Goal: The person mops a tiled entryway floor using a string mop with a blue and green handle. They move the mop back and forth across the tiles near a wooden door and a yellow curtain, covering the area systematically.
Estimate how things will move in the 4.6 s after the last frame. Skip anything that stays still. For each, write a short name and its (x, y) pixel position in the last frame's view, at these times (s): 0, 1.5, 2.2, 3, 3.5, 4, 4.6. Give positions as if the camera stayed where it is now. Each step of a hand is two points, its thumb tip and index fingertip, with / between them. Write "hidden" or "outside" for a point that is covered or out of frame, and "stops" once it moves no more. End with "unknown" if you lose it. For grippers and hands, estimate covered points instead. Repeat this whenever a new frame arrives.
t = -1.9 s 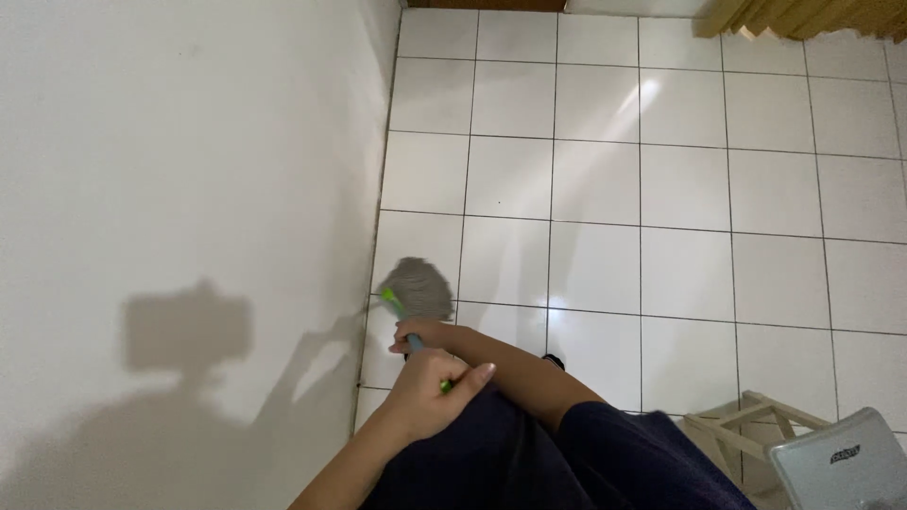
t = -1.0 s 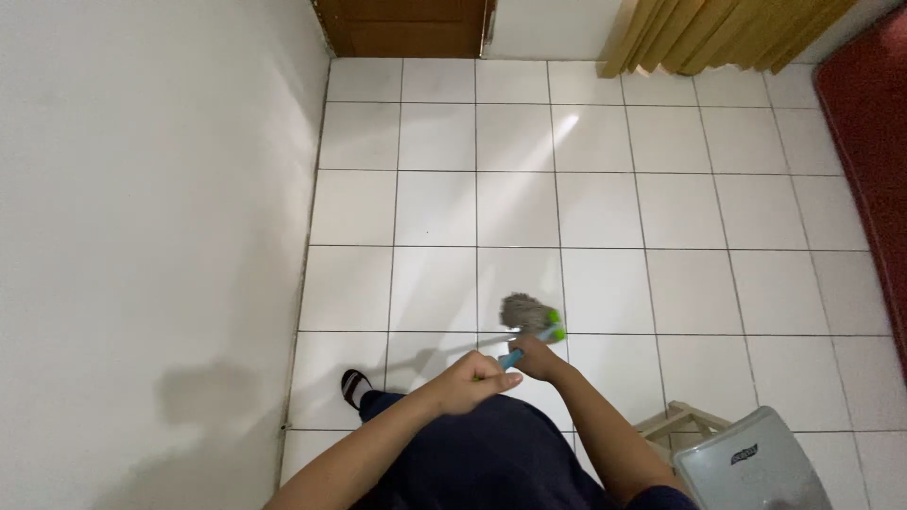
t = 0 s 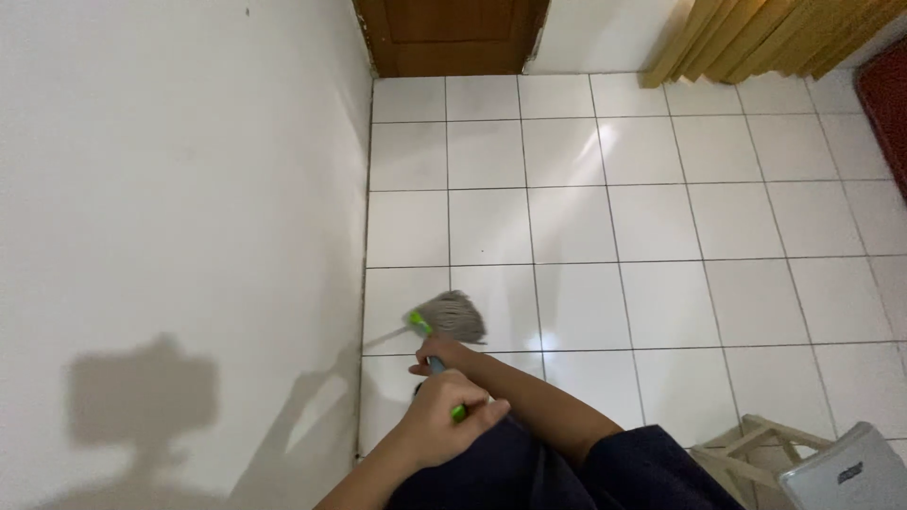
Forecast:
string mop with blue and green handle: (422, 323) (641, 294) (400, 282) (536, 258) (651, 253) (504, 251) (400, 226)
left hand: (504, 405)/(464, 428) (590, 305)/(583, 358) (473, 331)/(445, 365) (552, 287)/(530, 319) (605, 262)/(570, 296) (487, 251)/(467, 302) (513, 279)/(488, 289)
right hand: (411, 372)/(431, 369) (569, 330)/(575, 334) (402, 341)/(419, 334) (510, 312)/(523, 314) (582, 299)/(586, 300) (468, 301)/(465, 302) (429, 295)/(432, 290)

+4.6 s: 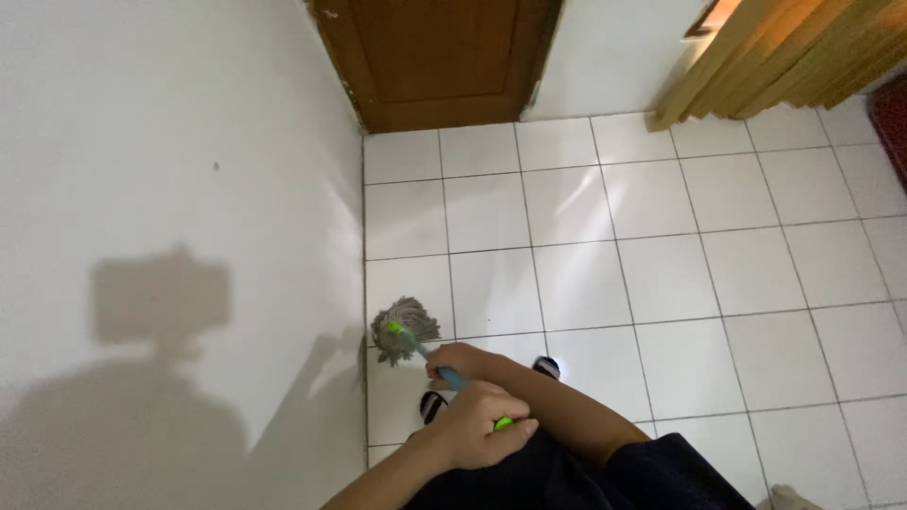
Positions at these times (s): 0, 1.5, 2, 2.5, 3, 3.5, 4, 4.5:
string mop with blue and green handle: (401, 331) (460, 291) (394, 280) (579, 269) (643, 265) (455, 223) (390, 207) (571, 224)
left hand: (530, 428)/(502, 441) (468, 318)/(450, 357) (518, 355)/(492, 374) (604, 307)/(580, 332) (568, 289)/(548, 323) (477, 278)/(449, 297) (498, 253)/(467, 271) (575, 239)/(560, 265)
right hand: (435, 388)/(437, 381) (442, 340)/(439, 332) (428, 345)/(440, 340) (553, 317)/(559, 317) (559, 306)/(576, 309) (431, 297)/(452, 290) (410, 269)/(417, 267) (546, 275)/(548, 276)

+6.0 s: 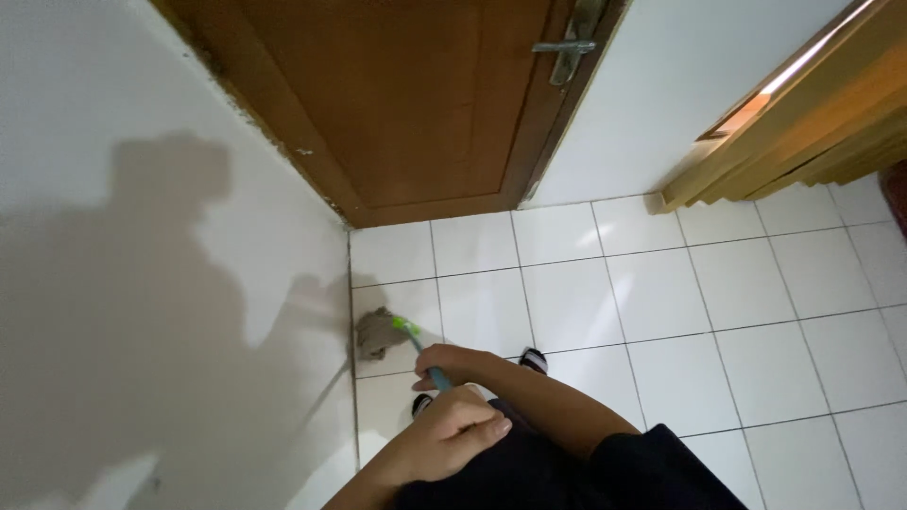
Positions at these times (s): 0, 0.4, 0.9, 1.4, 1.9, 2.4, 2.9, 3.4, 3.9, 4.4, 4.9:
string mop with blue and green handle: (402, 327) (575, 300) (662, 288) (482, 287) (373, 251) (538, 209) (656, 209) (523, 256) (361, 293) (502, 266) (660, 289)
left hand: (506, 425)/(470, 446) (576, 343)/(556, 384) (572, 302)/(568, 355) (437, 320)/(451, 376) (444, 314)/(435, 359) (596, 271)/(581, 302) (592, 252)/(585, 298) (431, 317)/(439, 361) (425, 351)/(431, 393) (579, 325)/(560, 374) (627, 337)/(617, 376)
right hand: (420, 377)/(433, 374) (533, 348)/(550, 352) (578, 332)/(587, 332) (451, 346)/(459, 340) (387, 330)/(400, 324) (526, 282)/(534, 283) (590, 283)/(602, 288) (464, 333)/(480, 331) (378, 380)/(388, 370) (496, 336)/(510, 334) (592, 337)/(606, 339)

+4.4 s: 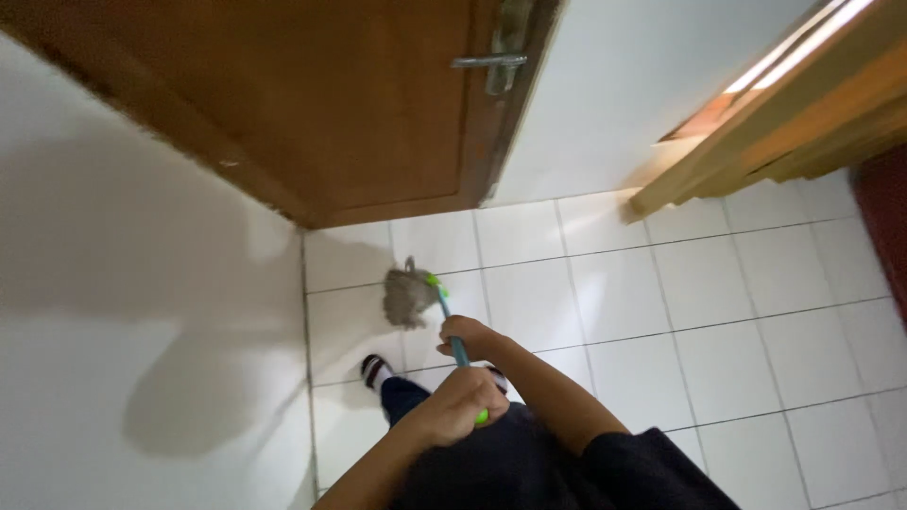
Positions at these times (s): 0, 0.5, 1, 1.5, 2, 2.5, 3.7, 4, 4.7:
string mop with blue and green handle: (437, 288) (604, 311) (481, 332) (277, 392) (392, 387) (593, 409) (287, 474) (295, 489) (553, 476)
left hand: (479, 380)/(470, 420) (558, 368)/(543, 410) (459, 407)/(439, 455) (361, 490)/outside outside (543, 492)/outside outside outside outside
right hand: (441, 350)/(456, 349) (542, 351)/(554, 355) (440, 380)/(456, 376) (318, 444)/(330, 427) (408, 433)/(418, 428) (541, 436)/(539, 415) outside/(332, 500) outside/(349, 501) (527, 482)/(538, 483)

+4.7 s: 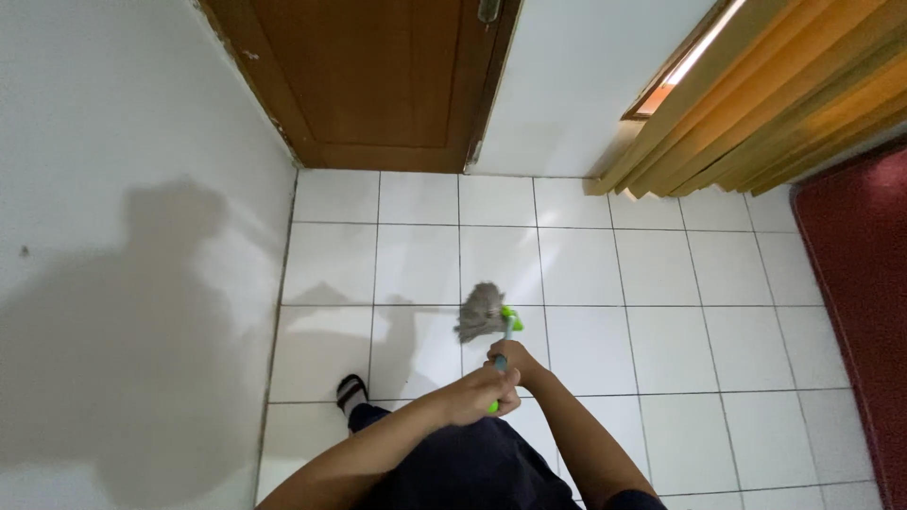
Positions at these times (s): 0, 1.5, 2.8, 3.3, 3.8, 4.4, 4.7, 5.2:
string mop with blue and green handle: (507, 320) (243, 363) (549, 414) (369, 407) (228, 432) (467, 436) (568, 453) (547, 464)
left hand: (515, 370)/(483, 411) (362, 452)/(317, 493) (461, 410)/(442, 462) (311, 460)/outside outside (434, 476)/outside (473, 459)/outside (426, 469)/outside
right hand: (488, 368)/(497, 370) (293, 422)/(304, 419) (481, 429)/(488, 425) (344, 449)/(347, 444) (281, 493)/(297, 478) (436, 460)/(440, 447) (506, 459)/(511, 459) (475, 470)/(478, 463)

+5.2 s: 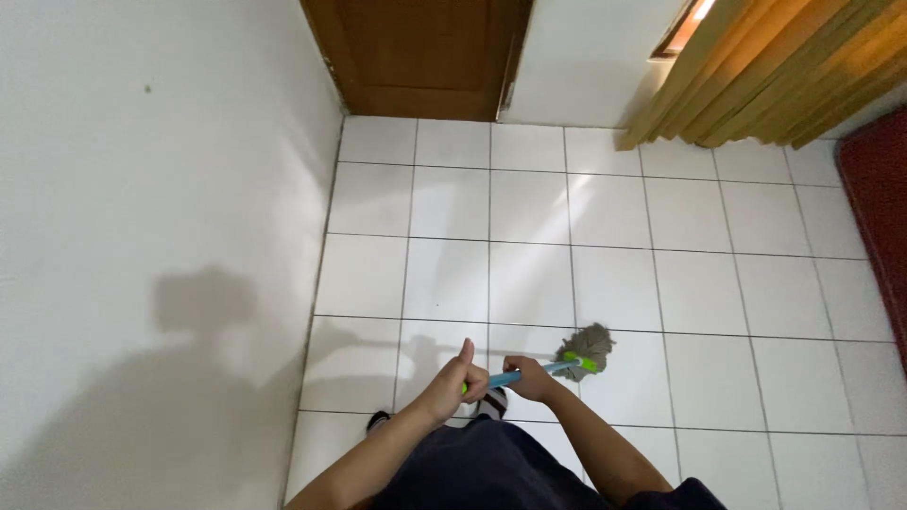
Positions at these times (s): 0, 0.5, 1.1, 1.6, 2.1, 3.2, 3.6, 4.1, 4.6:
string mop with blue and green handle: (575, 363) (401, 355) (319, 381) (536, 395) (609, 413) (286, 398) (422, 391) (584, 394) (501, 383)
left hand: (464, 341)/(464, 397) (313, 387)/(327, 446) (342, 447)/(348, 483) (475, 386)/(468, 443) (512, 419)/(514, 420) (336, 491)/outside (449, 438)/(428, 488) (556, 410)/(515, 439) (425, 405)/(416, 440)
right hand: (504, 384)/(507, 377) (373, 399)/(372, 390) (342, 422)/(357, 416) (492, 410)/(494, 407) (535, 426)/(535, 426) (304, 453)/(335, 441) (430, 418)/(430, 424) (533, 391)/(532, 395) (442, 404)/(447, 406)

